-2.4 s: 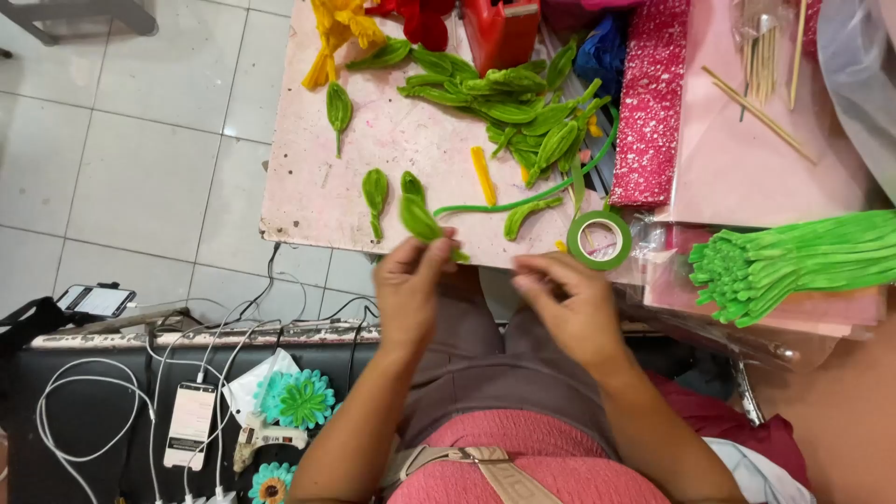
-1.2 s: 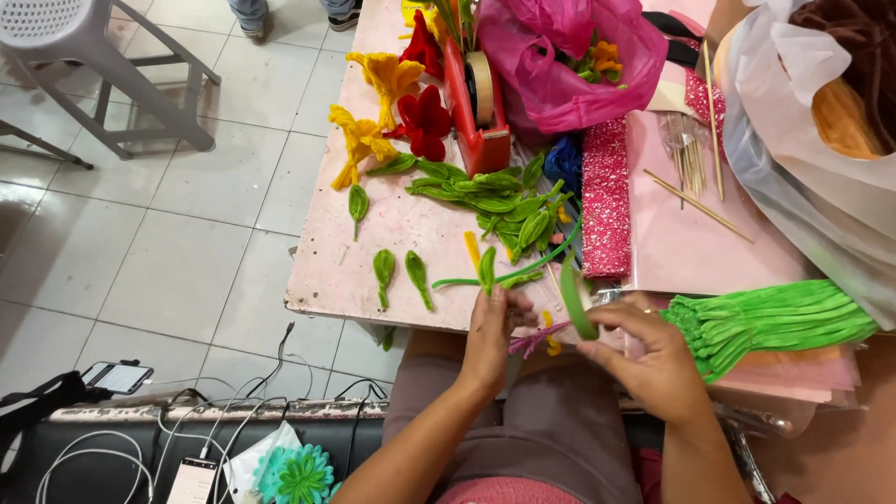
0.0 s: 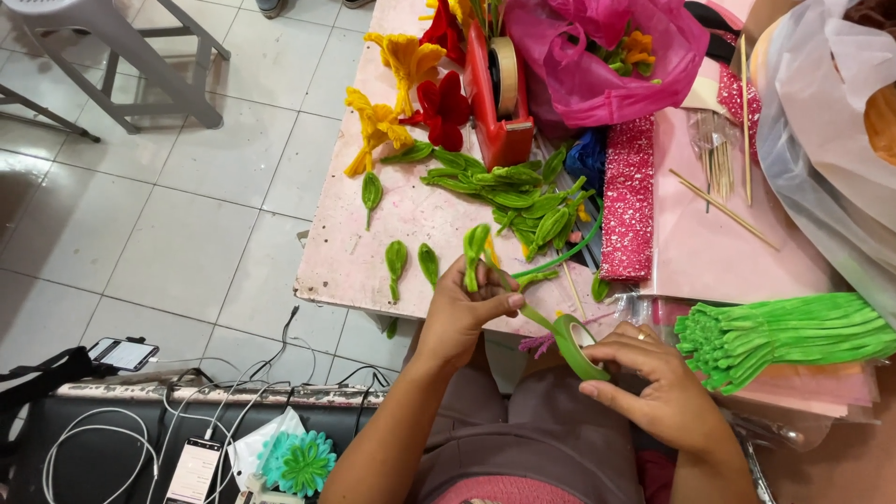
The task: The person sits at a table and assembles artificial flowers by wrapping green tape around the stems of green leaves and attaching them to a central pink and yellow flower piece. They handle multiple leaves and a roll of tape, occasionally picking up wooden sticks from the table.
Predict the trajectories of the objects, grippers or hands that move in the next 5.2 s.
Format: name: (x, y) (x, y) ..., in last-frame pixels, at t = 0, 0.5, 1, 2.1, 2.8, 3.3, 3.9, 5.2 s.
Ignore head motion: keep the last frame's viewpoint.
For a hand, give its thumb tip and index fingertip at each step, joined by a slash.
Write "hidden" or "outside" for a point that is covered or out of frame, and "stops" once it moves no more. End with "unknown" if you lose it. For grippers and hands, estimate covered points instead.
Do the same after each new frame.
green floral tape roll: (580, 349) (589, 335) (603, 356) (573, 297) stops
green pipe-cleaner leaf: (532, 280) (532, 280) (532, 280) (532, 280) (532, 280) (532, 280) (525, 276) (553, 273)
strip of green floral tape: hidden hidden hidden (450, 299) (527, 336) (544, 328) (596, 351) (550, 354)
left hand: (521, 299)/(485, 285) (489, 294)/(451, 285) (470, 287)/(430, 288) (374, 280)/(338, 291) (511, 311)/(478, 307) (488, 271)/(507, 268) (510, 283)/(517, 285) (533, 304)/(532, 300)
right hand: (581, 386)/(581, 361) (583, 359)/(587, 340) (593, 371)/(594, 346) (559, 322)/(566, 300) (506, 328)/(511, 323) (544, 301)/(542, 298) (593, 303)/(600, 296) (544, 303)/(553, 298)

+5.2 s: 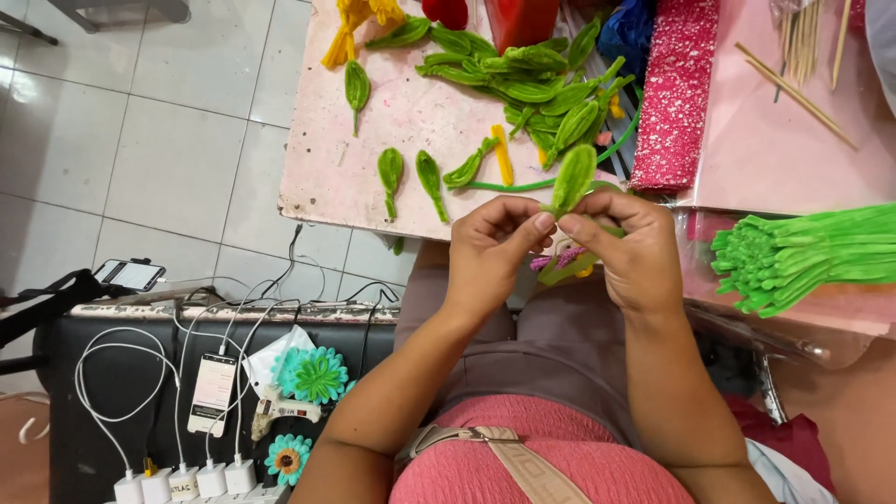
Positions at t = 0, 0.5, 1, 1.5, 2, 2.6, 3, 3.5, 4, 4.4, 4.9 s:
green pipe-cleaner leaf: (573, 179) (605, 238) (598, 202) (598, 220) (594, 188) (571, 190) (566, 184) (568, 186) (564, 205) (557, 212) (586, 184)
strip of green floral tape: (563, 273) (579, 290) (563, 277) (592, 282) (568, 280) (567, 274) (571, 279) (572, 288) (562, 270) (572, 296) hidden
left hand: (546, 216)/(545, 212) (575, 260)/(573, 266) (564, 234)/(567, 234) (575, 251)/(582, 267) (574, 238)/(577, 234) (584, 225)/(570, 211) (556, 210)/(559, 206) (553, 211)/(565, 201) (570, 218)/(566, 202) (583, 230)/(594, 219) (570, 225)/(589, 233)
right hand: (559, 215)/(570, 210) (571, 283)/(555, 254) (573, 227)/(588, 219) (588, 253)/(585, 238) (591, 229)/(594, 217) (571, 215)/(585, 219) (580, 221)/(577, 220) (568, 222)/(561, 223) (569, 218)/(569, 219) (577, 249)/(568, 242) (574, 244)/(571, 236)

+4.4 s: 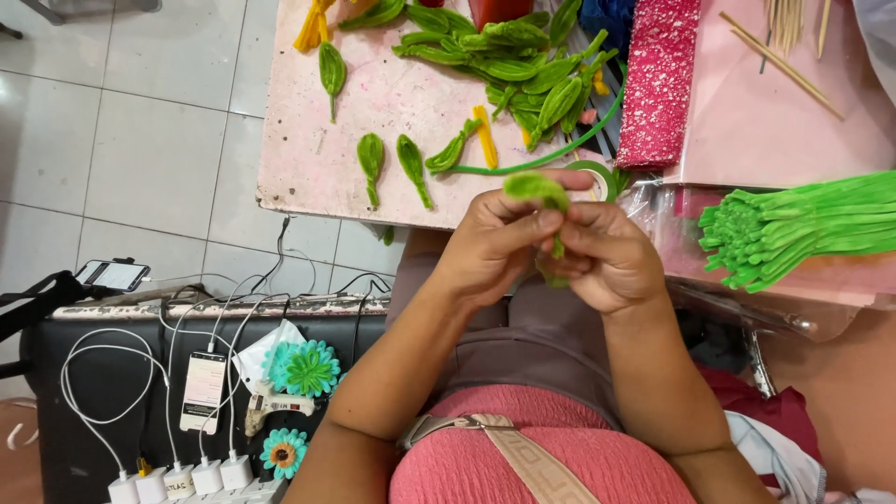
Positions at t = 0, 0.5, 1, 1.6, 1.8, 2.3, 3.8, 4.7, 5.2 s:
green pipe-cleaner leaf: (539, 193) (568, 163) (572, 182) (575, 176) (525, 177) (518, 164) (543, 164) (505, 160) (555, 173)
strip of green floral tape: (557, 279) hidden hidden hidden hidden hidden (589, 229) (580, 234) (556, 256)
left hand: (565, 211)/(577, 199) (554, 207)/(573, 214) (563, 218)/(581, 224) (558, 237)/(555, 220) (523, 215)/(515, 217) (485, 194)/(485, 202) (542, 213)/(541, 216) (523, 219)/(532, 225) (535, 234)/(544, 245)
right hand: (562, 232)/(553, 224) (559, 227)/(555, 218) (557, 246)/(548, 235) (548, 235)/(553, 238) (526, 229)/(523, 223) (503, 218)/(509, 211) (552, 207)/(554, 207) (593, 156)/(572, 155) (549, 224)/(543, 215)

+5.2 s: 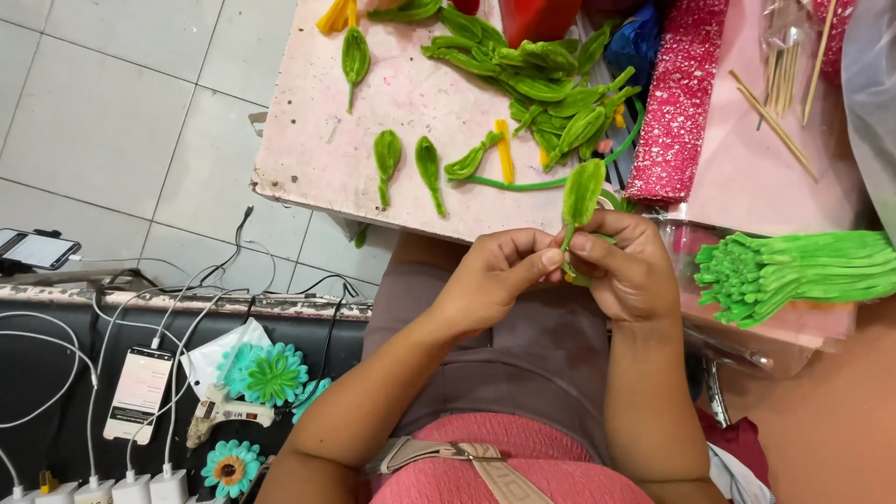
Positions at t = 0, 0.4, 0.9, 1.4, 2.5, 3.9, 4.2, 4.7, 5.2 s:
green pipe-cleaner leaf: (469, 161) (469, 161) (469, 161) (469, 161) (469, 161) (469, 161) (469, 161) (512, 142) (536, 180)
green pipe-cleaner leaf: (581, 195) (592, 217) (560, 194) (595, 218) (480, 75) (471, 98) stops
strip of green floral tape: (575, 276) (583, 278) (582, 265) (578, 289) (596, 263) (625, 229) (663, 214) (593, 235) (591, 235)
left hand: (559, 252)/(563, 264) (563, 273)/(562, 282) (544, 254)/(551, 269) (562, 272)/(556, 290) (455, 128)/(448, 137) (487, 190)/(470, 168) (477, 179)/(465, 156) (503, 151)/(500, 151) (519, 186)/(517, 145)
right hand: (572, 243)/(565, 234) (567, 253)/(573, 245) (610, 229)/(569, 228) (565, 259)/(570, 251) (637, 216)/(614, 193) (645, 218)/(646, 177) (643, 223)/(662, 164) (616, 185)/(611, 173) (549, 211)/(551, 203)

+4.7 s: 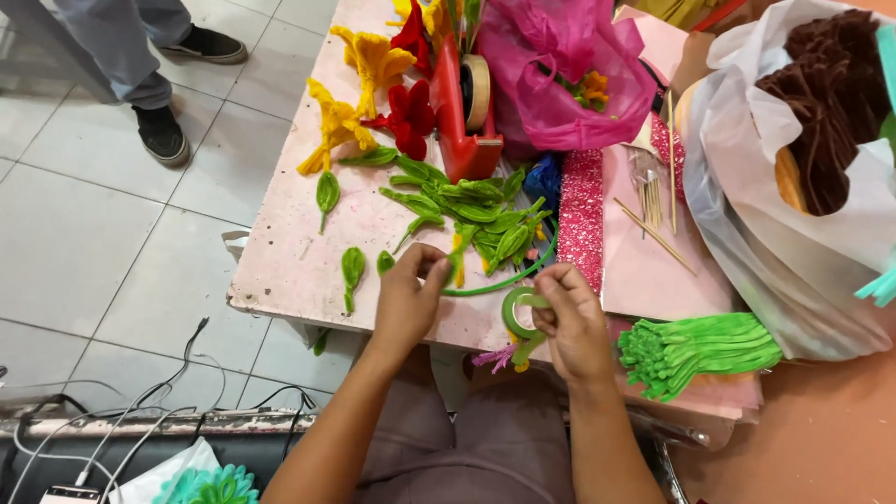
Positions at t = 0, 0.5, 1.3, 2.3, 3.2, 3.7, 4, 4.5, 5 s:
green pipe-cleaner leaf: (456, 256) (476, 282) (487, 279) (550, 312) (537, 332) (528, 326) (529, 318) (504, 313) (469, 307)
strip of green floral tape: (529, 329) (527, 329) (514, 350) hidden (523, 357) (511, 350) (504, 346) (492, 338) (486, 329)
left hand: (451, 263)/(448, 263) (464, 292)/(461, 259) (469, 293)/(476, 299) (525, 334)/(522, 322) (508, 344)/(509, 331) (496, 337)/(497, 326) (497, 333)/(498, 322) (479, 327)/(479, 314) (455, 318)/(455, 304)
right hand: (541, 287)/(537, 278) (491, 310)/(492, 304) (496, 305)/(482, 302) (566, 279)/(540, 272) (526, 306)/(512, 301) (508, 342)/(500, 325) (500, 344)/(496, 329) (500, 338)/(499, 335) (494, 339)/(498, 330)

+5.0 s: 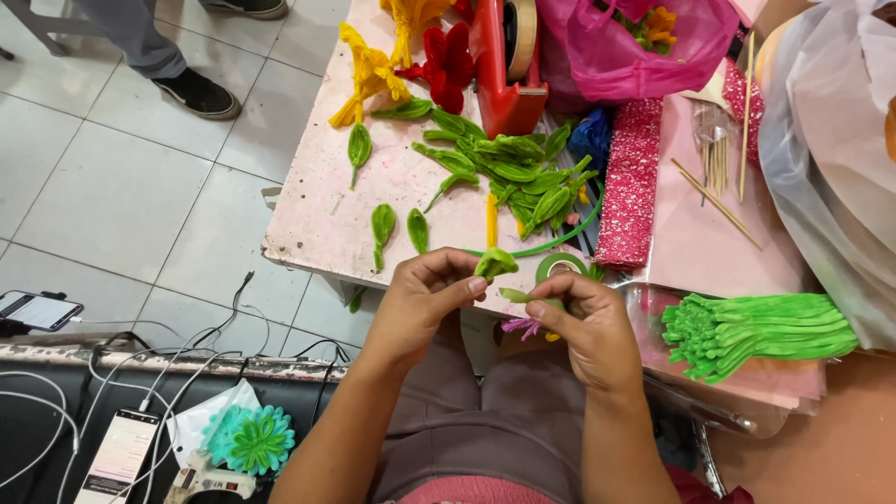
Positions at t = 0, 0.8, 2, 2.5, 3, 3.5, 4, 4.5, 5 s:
green pipe-cleaner leaf: (494, 265) (523, 253) (501, 265) (543, 277) (556, 269) (559, 274) (560, 280) (570, 279) (586, 306)
strip of green floral tape: (517, 295) (540, 280) (554, 313) (559, 324) (550, 331) (555, 340) (554, 346) (558, 342) (562, 349)
left hand: (484, 282)/(485, 267) (508, 276)/(505, 263) (496, 291)/(488, 275) (521, 302)/(510, 287) (549, 313)/(531, 294) (544, 316)/(531, 301) (536, 308)/(535, 304) (550, 324)/(545, 311) (547, 329)/(551, 333)
right hand: (525, 306)/(530, 297) (540, 284)/(548, 272) (533, 308)/(530, 301) (532, 299)/(537, 292) (537, 297)/(541, 294) (549, 298)/(551, 298) (543, 311)/(550, 309) (552, 305)/(561, 315) (539, 337)/(548, 321)

